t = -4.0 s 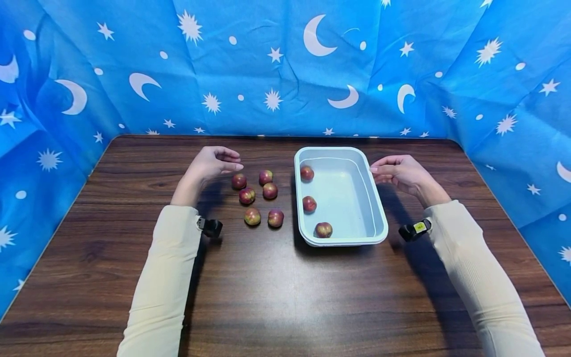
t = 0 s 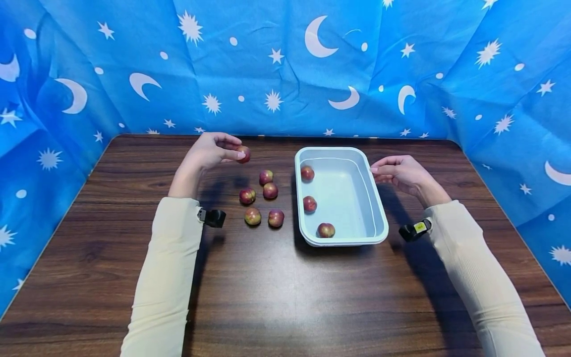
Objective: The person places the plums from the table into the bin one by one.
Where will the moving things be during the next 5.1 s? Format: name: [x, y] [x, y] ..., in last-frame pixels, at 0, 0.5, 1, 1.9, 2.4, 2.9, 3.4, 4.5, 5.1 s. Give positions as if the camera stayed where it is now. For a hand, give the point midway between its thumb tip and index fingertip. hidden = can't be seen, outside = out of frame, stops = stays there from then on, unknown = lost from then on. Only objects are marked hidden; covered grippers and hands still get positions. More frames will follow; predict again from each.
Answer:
red-green plum: [243, 154] [253, 148] [266, 144] [295, 142] [312, 148] [308, 190] stops
left hand: [238, 149] [248, 142] [262, 138] [291, 135] [310, 141] [314, 149] [306, 144] [280, 143] [264, 151]

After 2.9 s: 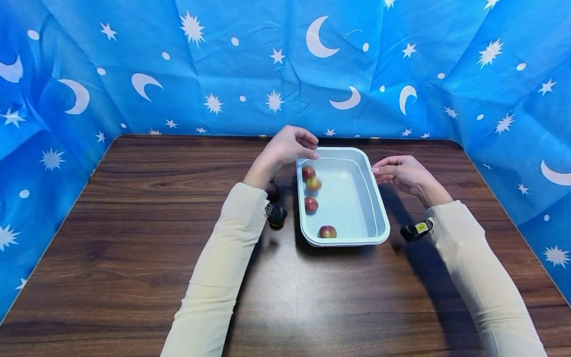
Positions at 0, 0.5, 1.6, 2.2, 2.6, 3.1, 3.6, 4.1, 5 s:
left hand: [315, 149] [307, 144] [281, 143] [266, 151] [260, 158] [252, 169] [248, 179] [245, 186] [244, 191]

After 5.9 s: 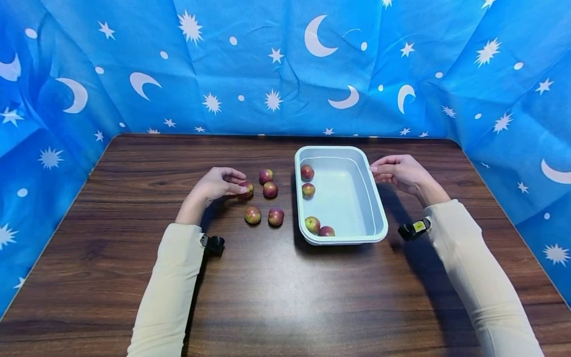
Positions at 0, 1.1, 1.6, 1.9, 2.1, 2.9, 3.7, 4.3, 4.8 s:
red-green plum: [245, 189] [251, 171] [257, 164] [260, 160] [262, 158] [271, 156] [290, 152] [309, 157] [315, 165]
left hand: [240, 184] [246, 166] [251, 159] [255, 155] [257, 153] [267, 151] [288, 147] [307, 152] [311, 154]

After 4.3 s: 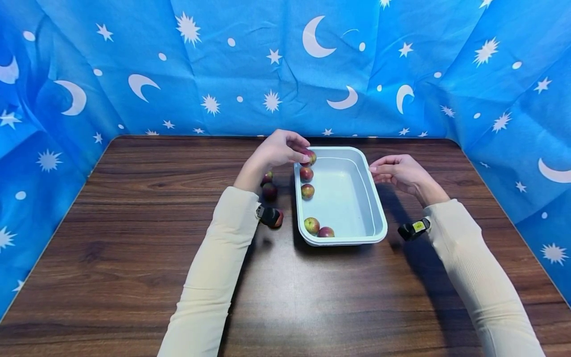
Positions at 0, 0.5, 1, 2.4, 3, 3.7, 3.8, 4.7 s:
red-green plum: [308, 158] [313, 165] [342, 175] stops
left hand: [306, 152] [310, 155] [304, 151] [274, 152] [265, 162] [256, 177] [256, 178] [254, 196]

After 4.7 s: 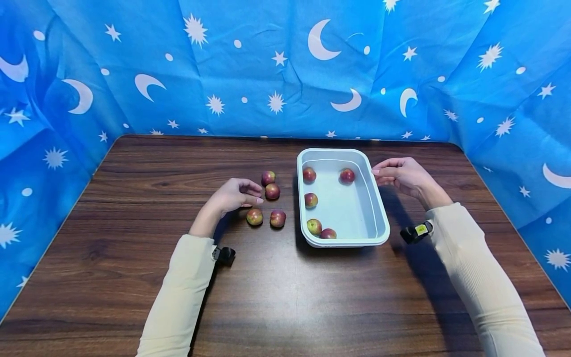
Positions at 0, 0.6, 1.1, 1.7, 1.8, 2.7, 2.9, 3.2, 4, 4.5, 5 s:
yellow-red plum: [254, 217] [254, 217] [254, 217] [253, 216] [253, 215] [251, 195] [252, 190] [255, 183] [258, 171] [262, 161] [269, 153]
left hand: [258, 197] [254, 203] [254, 207] [251, 207] [250, 205] [247, 187] [248, 182] [250, 174] [254, 162] [258, 152] [265, 143]

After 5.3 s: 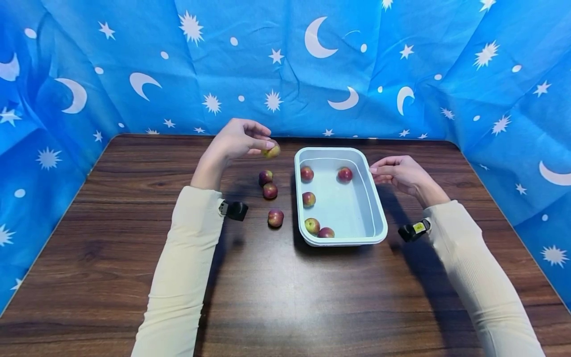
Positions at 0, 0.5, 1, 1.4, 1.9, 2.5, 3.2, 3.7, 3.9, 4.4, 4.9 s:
yellow-red plum: [271, 149] [283, 149] [297, 153] [308, 161] [322, 198] stops
left hand: [267, 139] [280, 138] [298, 142] [308, 149] [313, 150] [304, 146] [288, 146] [276, 152] [269, 154] [260, 161] [258, 167]

